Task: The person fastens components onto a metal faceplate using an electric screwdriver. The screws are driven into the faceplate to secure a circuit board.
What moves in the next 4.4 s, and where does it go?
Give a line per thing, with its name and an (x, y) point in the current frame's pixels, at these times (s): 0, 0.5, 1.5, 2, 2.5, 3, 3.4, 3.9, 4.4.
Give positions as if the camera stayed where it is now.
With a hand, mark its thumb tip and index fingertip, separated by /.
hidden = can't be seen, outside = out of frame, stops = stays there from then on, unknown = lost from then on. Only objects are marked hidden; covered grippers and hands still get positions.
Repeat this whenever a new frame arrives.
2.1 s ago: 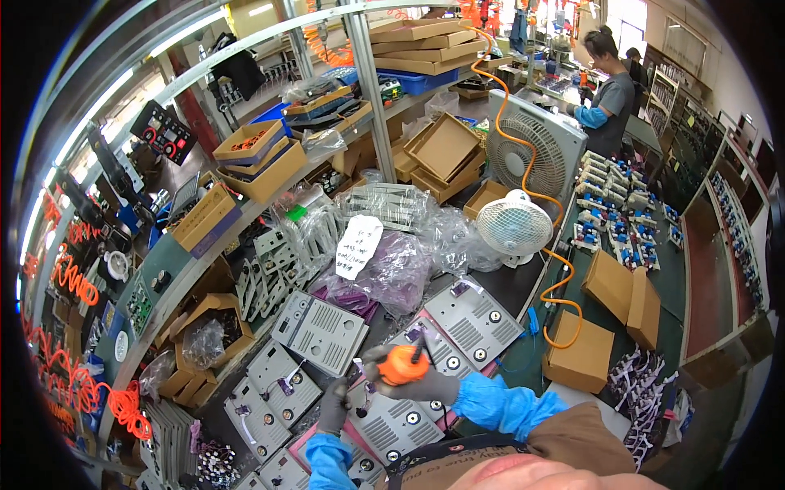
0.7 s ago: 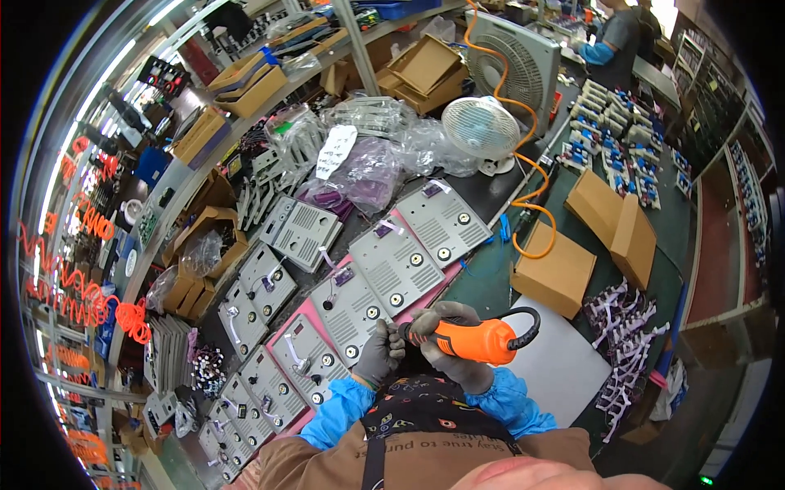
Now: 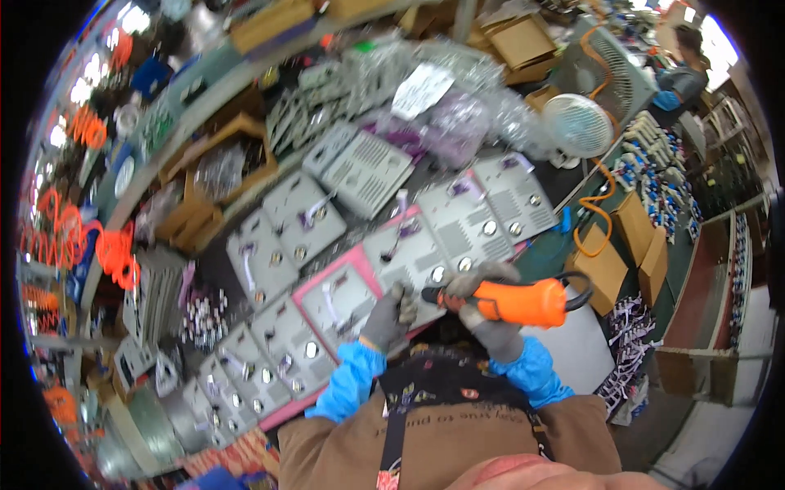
orange electric screwdriver: (510, 301) (469, 265) (447, 194) (462, 219) (470, 224) (465, 226) (452, 203) (453, 199) (445, 196)
left hand: (396, 281)/(408, 291) (389, 273)/(408, 284) (408, 279)/(419, 281) (414, 253)/(429, 251) (413, 251)/(429, 257) (417, 246)/(429, 258) (419, 264)/(433, 259) (426, 265)/(437, 265) (426, 267)/(437, 266)
right hand: (459, 303)/(471, 273) (435, 274)/(454, 228) (422, 202)/(436, 176) (445, 217)/(465, 187) (451, 225)/(478, 192) (449, 228)/(467, 194) (434, 203)/(443, 188) (436, 200)/(449, 178) (427, 200)/(436, 176)

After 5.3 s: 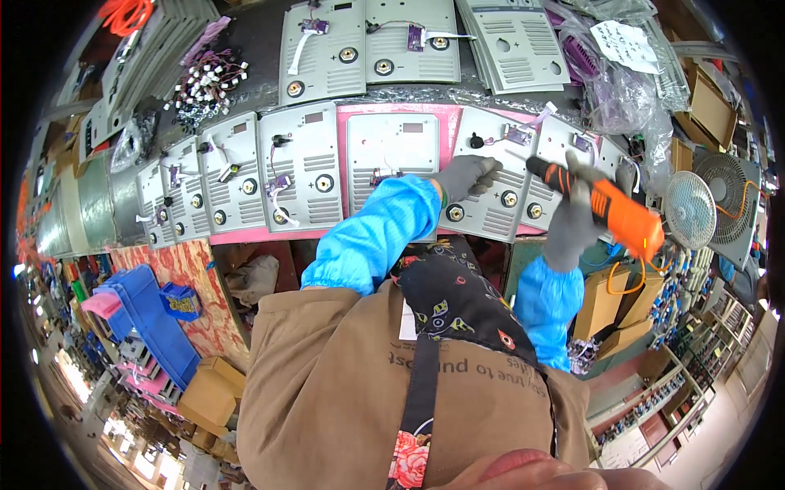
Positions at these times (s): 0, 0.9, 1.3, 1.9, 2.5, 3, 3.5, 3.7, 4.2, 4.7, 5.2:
orange electric screwdriver: (605, 203) (587, 341) (552, 310) (522, 306) (560, 269) (536, 258) (566, 229) (551, 190) (522, 150) (512, 139) (485, 114)
purple circuit board with ribbon cable and knob: (385, 179) (385, 179) (385, 179) (395, 181) (403, 162) (427, 134) (424, 127) stops
left hand: (493, 165)/(499, 171) (478, 212)/(481, 222) (341, 172)/(339, 159) (394, 174)/(387, 155) (399, 157)/(396, 147) (405, 131)/(406, 122) (408, 133)/(404, 125) (409, 133)/(404, 125) (411, 135)/(408, 127) stops
right hand: (580, 183)/(615, 168) (558, 329)/(584, 310) (516, 289)/(544, 284) (481, 277)/(539, 265) (518, 234)/(542, 220) (495, 222)/(538, 207) (520, 197)/(548, 181) (510, 165)/(553, 145) (477, 136)/(508, 108) (468, 126)/(496, 101) (437, 114)/(451, 82)

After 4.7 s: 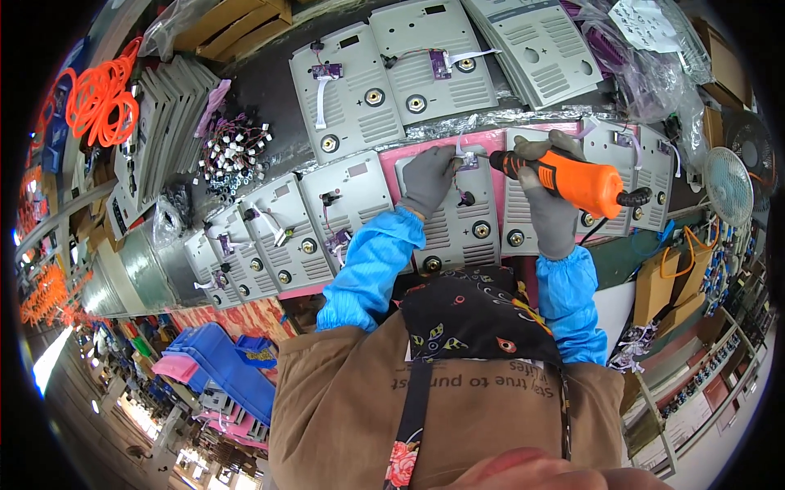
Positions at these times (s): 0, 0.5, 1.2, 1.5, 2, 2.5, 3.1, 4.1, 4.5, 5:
orange electric screwdriver: (568, 179) (538, 153) (568, 281) (559, 288) (544, 282) (539, 280) (552, 270) (587, 221) (609, 264) (545, 196)
left hand: (459, 162)/(454, 154) (462, 158)/(457, 151) (424, 191)/(437, 177) (439, 195)/(456, 198) (441, 186)/(456, 185) (426, 179)/(436, 191) (425, 183)/(429, 202) (442, 167)/(436, 142) (439, 162)/(434, 138) (449, 170)/(444, 146)
right hand: (524, 169)/(548, 138) (489, 158)/(498, 122) (521, 263)/(567, 235) (498, 270)/(514, 250) (496, 284)/(532, 238) (488, 278)/(527, 239) (493, 267)/(533, 222) (520, 222)/(569, 166) (547, 248)/(613, 196) (487, 197)/(519, 150)

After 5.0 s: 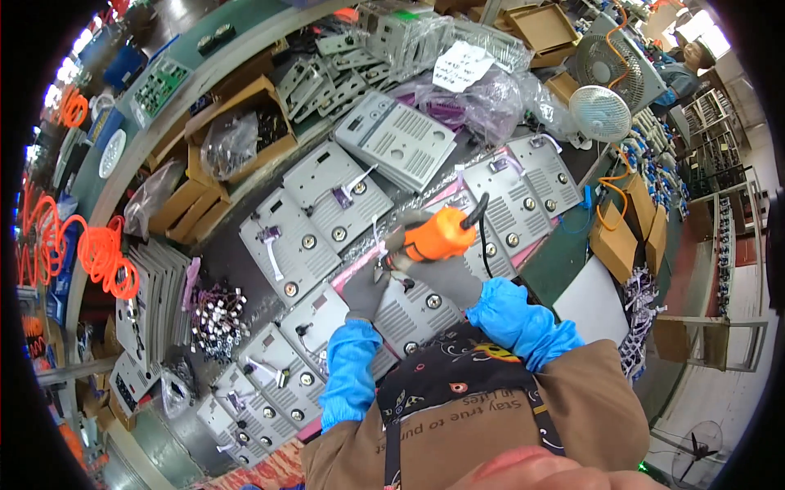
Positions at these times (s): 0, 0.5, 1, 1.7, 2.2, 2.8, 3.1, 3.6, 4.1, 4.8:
orange electric screwdriver: (434, 239) (424, 230) (419, 232) (356, 253) (354, 276) (446, 342) (479, 368) (515, 373) (540, 376) (419, 422)
left hand: (385, 279)/(372, 264) (391, 279)/(376, 263) (393, 274)/(378, 258) (375, 282)/(365, 276) (364, 284)/(358, 275) (367, 321)/(386, 318) (377, 319)/(399, 310) (387, 337)/(407, 327) (395, 349)/(410, 344) (338, 363)/(357, 363)
right hand: (398, 266)/(398, 223) (394, 255)/(395, 216) (393, 258)/(391, 222) (355, 278)/(344, 240) (356, 295)/(351, 264) (415, 367)/(400, 325) (438, 387)/(439, 351) (482, 397)/(478, 360) (505, 391)/(513, 371) (397, 429)/(398, 395)

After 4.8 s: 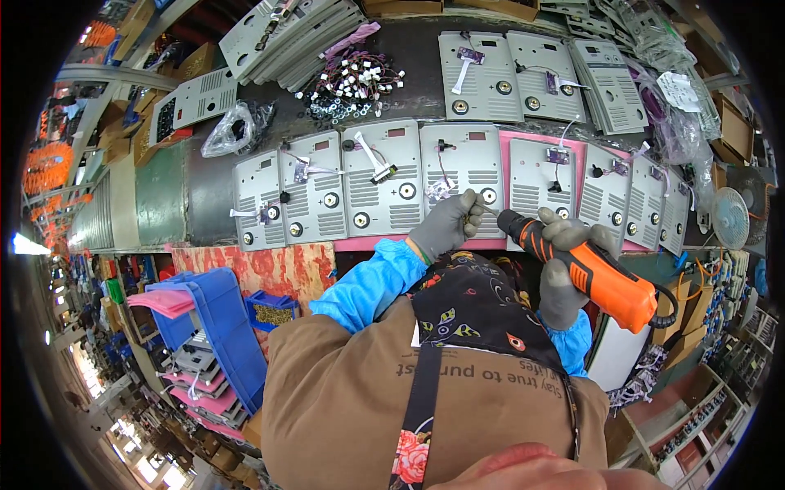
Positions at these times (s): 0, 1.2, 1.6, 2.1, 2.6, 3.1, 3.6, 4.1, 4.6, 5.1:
orange electric screwdriver: (589, 269) (604, 319) (610, 322) (612, 302) (597, 155) (557, 115) (548, 114) (532, 101) (580, 173) (573, 196)
purple circuit board with ribbon cable and knob: (438, 190) (436, 179) (472, 161) (479, 161) (477, 138) (480, 140) (480, 142) (480, 138) stops
left hand: (469, 189)/(481, 203) (433, 181)/(428, 174) (454, 159)/(441, 165) (477, 170)/(465, 160) (474, 140)/(470, 133) (474, 141)/(472, 135) (473, 145)/(471, 138) (475, 140)/(470, 131) (447, 156)/(454, 148) (453, 151)/(466, 159)
right hand: (549, 267)/(602, 228) (575, 303)/(586, 288) (585, 306)/(625, 289) (584, 294)/(627, 265) (559, 145)/(589, 120) (520, 112)/(540, 88) (511, 112)/(527, 88) (500, 109)/(510, 87) (537, 163)/(567, 126) (534, 189)/(573, 147)

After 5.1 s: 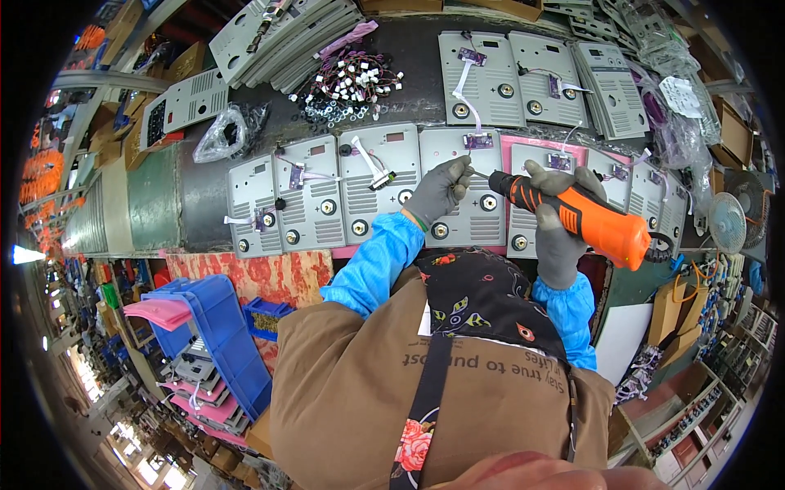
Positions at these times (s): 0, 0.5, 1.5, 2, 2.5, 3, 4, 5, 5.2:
orange electric screwdriver: (581, 217) (571, 210) (558, 154) (541, 137) (533, 137) (509, 121) (601, 251) (531, 273) (498, 267)
left hand: (454, 158)/(467, 165) (448, 156)/(465, 171) (472, 157)/(463, 136) (472, 154)/(462, 136) (474, 155)/(464, 138) (460, 157)/(452, 140) (441, 193)/(455, 191) (414, 197)/(428, 213) (402, 197)/(413, 205)
right hand: (542, 208)/(584, 167) (530, 200)/(568, 161) (520, 148)/(545, 117) (500, 139)/(520, 104) (494, 142)/(510, 105) (473, 133)/(478, 107) (559, 258)/(595, 210) (494, 282)/(533, 224) (461, 278)/(505, 212)

